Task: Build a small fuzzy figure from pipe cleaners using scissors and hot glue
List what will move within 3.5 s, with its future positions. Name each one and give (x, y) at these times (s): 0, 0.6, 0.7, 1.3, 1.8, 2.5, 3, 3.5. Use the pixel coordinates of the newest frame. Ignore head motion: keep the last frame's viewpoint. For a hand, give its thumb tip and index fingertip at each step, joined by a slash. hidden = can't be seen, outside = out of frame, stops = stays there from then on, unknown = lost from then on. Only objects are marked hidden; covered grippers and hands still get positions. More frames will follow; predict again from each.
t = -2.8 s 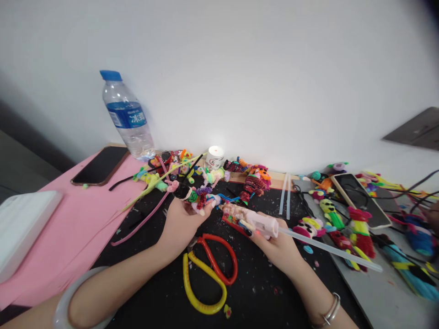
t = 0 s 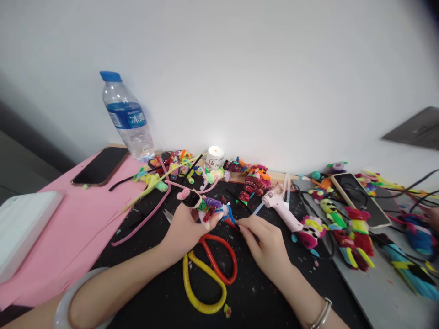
left hand: (221, 215)/(219, 208) (223, 216)/(219, 215) (224, 216)/(219, 214) (221, 212)/(218, 209) (220, 212)/(213, 207) (223, 213)/(218, 207) (224, 212)/(219, 203) (229, 214)/(229, 206)
right hand: (243, 226)/(234, 228) (237, 230)/(228, 230) (237, 230)/(228, 230) (238, 231)/(228, 220) (237, 231)/(227, 225) (238, 230)/(226, 227) (235, 230)/(228, 223) (234, 227)/(231, 225)

